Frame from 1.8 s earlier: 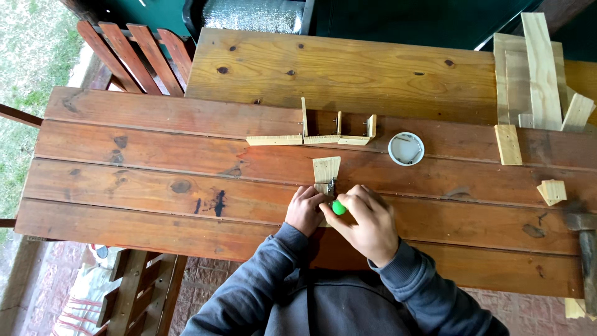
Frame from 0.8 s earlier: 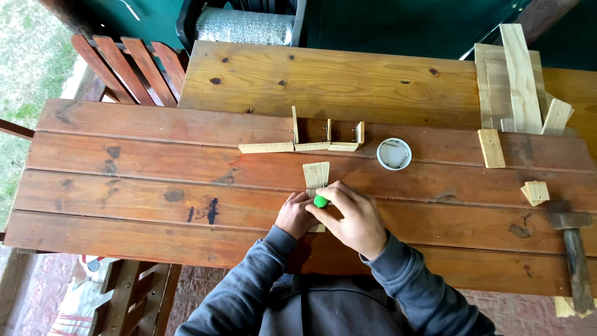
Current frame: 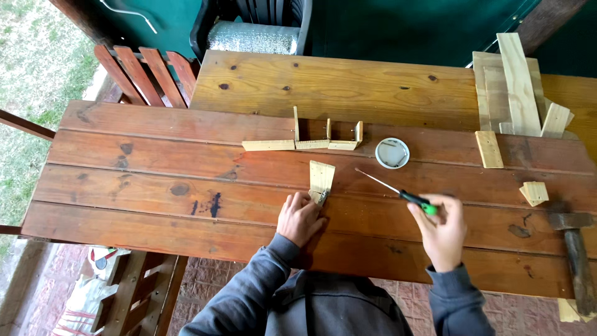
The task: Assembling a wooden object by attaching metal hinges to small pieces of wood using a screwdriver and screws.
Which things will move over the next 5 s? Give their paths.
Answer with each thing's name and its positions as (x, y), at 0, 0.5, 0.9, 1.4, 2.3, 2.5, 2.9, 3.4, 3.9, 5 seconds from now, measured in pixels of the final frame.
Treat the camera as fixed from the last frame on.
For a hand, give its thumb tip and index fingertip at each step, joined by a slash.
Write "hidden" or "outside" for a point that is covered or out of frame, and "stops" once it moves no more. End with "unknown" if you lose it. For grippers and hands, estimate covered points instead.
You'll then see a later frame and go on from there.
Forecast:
screwdriver with green and black handle: (401, 193) (402, 215) stops
long hinged pair of wood pieces: (319, 189) (319, 189) (329, 199) (347, 216) (318, 227) (279, 209) (233, 147) (240, 145) (237, 138) (237, 138)
small wood block with metal hinge: (342, 146) (342, 146) (342, 146) (342, 146) (342, 146) (342, 146) (342, 146) (342, 146) (342, 146) (338, 160)
small square wood block with holes: (359, 132) (359, 132) (359, 132) (359, 132) (359, 132) (359, 132) (359, 132) (359, 132) (359, 132) (358, 148)
left hand: (324, 219)/(317, 210) (320, 214)/(319, 206) (329, 224)/(329, 217) (347, 230)/(351, 233) (309, 244)/(309, 235) (269, 215)/(262, 220) (228, 156)/(223, 149) (236, 153)/(235, 144) (249, 171)/(247, 166) (295, 211)/(290, 189)
right hand: (412, 206)/(432, 201) (407, 224)/(415, 221) (356, 223)/(348, 210) (361, 234)/(355, 225) (328, 225)/(319, 230) (302, 212)/(295, 213) (283, 207)/(278, 208) (281, 206)/(276, 206) (298, 202)/(293, 204) (350, 165)/(356, 167)

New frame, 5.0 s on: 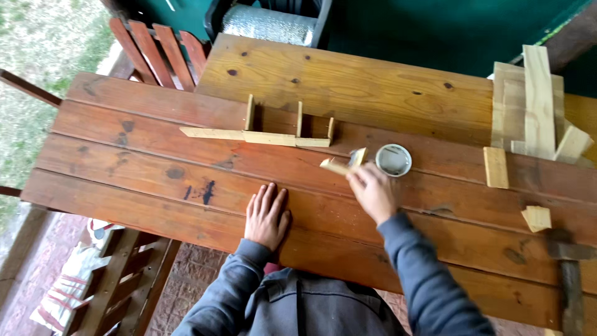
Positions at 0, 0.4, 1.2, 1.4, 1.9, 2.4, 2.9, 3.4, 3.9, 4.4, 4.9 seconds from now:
screwdriver with green and black handle: (393, 227) (393, 227) (393, 227) (393, 227) (416, 209) (363, 204) (359, 203) (345, 207) (335, 210) (348, 207) (346, 206)
small wood block with metal hinge: (336, 167) (323, 211) (315, 207) (316, 207) (320, 213) stops
small square wood block with holes: (358, 158) (343, 204) (329, 210) (330, 210) (334, 217) stops
left hand: (288, 212)/(285, 190) (326, 229)/(318, 218) (322, 226)/(312, 203) (323, 226)/(315, 202) (330, 232)/(316, 210) stops
right hand: (347, 174)/(353, 176) (333, 222)/(335, 216) (388, 213)/(389, 209) (396, 242)/(413, 229) (418, 211)/(432, 198) (371, 206)/(376, 180) (364, 207)/(367, 184) (340, 209)/(339, 189) (340, 215)/(334, 201) (345, 211)/(345, 193) (348, 212)/(333, 189)

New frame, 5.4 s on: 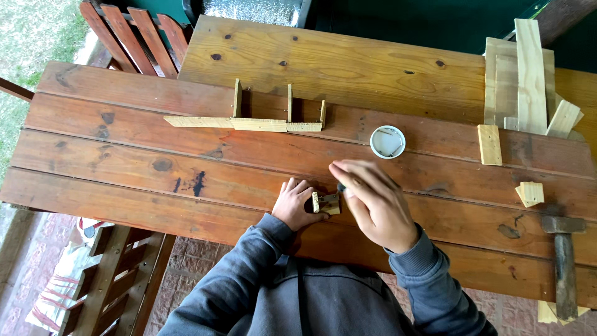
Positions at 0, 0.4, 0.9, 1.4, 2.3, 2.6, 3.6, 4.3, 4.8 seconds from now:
screwdriver with green and black handle: (340, 189) (338, 193) (346, 188) (342, 195) (350, 199) (344, 198) (413, 135) (347, 184) (343, 192)
right hand: (350, 188)/(329, 167) (338, 197)/(329, 175) (351, 193)/(341, 172) (343, 201)/(337, 180) (338, 195)/(339, 191) (337, 197)/(338, 195) (404, 138)/(405, 118) (341, 188)/(345, 164) (326, 191)/(341, 181)

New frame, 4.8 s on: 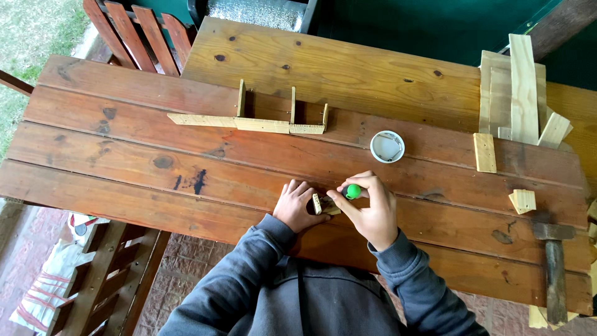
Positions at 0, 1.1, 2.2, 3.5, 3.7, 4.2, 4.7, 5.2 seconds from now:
screwdriver with green and black handle: (349, 192) (338, 194) (327, 204) (318, 211) (317, 212) (327, 206) (321, 212) (318, 210)
right hand: (332, 190)/(347, 181) (319, 191)/(339, 184) (315, 207)/(313, 192) (315, 216)/(298, 203) (316, 216)/(303, 208) (326, 207)/(309, 194) (317, 218)/(306, 202) (323, 213)/(307, 201)

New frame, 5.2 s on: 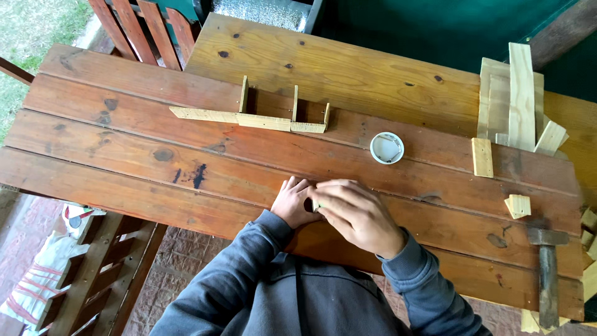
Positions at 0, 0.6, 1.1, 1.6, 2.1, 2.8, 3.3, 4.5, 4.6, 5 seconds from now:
screwdriver with green and black handle: (317, 205) (330, 204) (333, 199) (332, 200) (332, 200) (331, 201) (397, 158) (427, 198) (428, 198) (434, 197)
small wood block with metal hinge: (314, 199) (315, 204) (314, 201) (314, 201) (314, 201) (314, 201) (315, 200) (306, 183) stops
small square wood block with holes: hidden hidden hidden hidden hidden hidden (329, 202) (415, 182) (415, 184) (421, 186)
left hand: (325, 216)/(312, 196) (326, 216)/(313, 195) (325, 219)/(312, 197) (325, 217)/(313, 196) (325, 216)/(317, 195) (324, 217)/(314, 196) (327, 215)/(311, 196) (309, 188)/(302, 188) stops
right hand: (321, 209)/(307, 196) (328, 207)/(315, 194) (320, 204)/(328, 196) (321, 204)/(325, 195) (326, 203)/(324, 195) (324, 203)/(323, 195) (385, 153)/(389, 145) (406, 195)/(422, 179) (408, 197)/(421, 180) (412, 192)/(432, 181)

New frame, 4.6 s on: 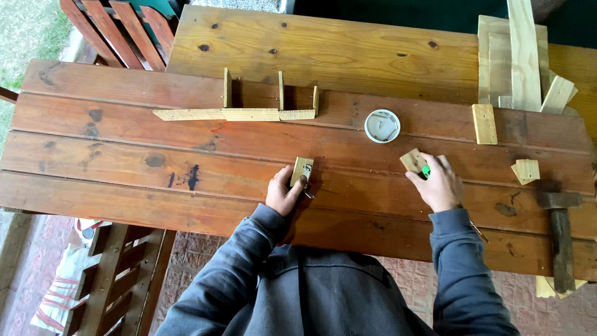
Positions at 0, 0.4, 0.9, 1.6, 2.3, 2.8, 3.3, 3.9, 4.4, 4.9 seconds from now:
screwdriver with green and black handle: (429, 174) (435, 172) (444, 171) (364, 198) (344, 188) (360, 170) (359, 172) (362, 172) (359, 173) (340, 180)
small wood block with metal hinge: (301, 173) (302, 173) (303, 173) (313, 192) (323, 184) (325, 180) stops
left hand: (306, 179)/(298, 179) (306, 179)/(296, 181) (307, 180)/(295, 183) (305, 188)/(310, 193) (320, 203)/(314, 184) (321, 191)/(310, 182) stops
right hand: (408, 175)/(421, 156) (412, 169)/(433, 156) (423, 167)/(443, 151) (342, 202)/(340, 174) (330, 192)/(331, 173) (351, 172)/(353, 153) (347, 173)/(350, 159) (343, 170)/(355, 164) (339, 171)/(353, 166) (334, 185)/(330, 160)

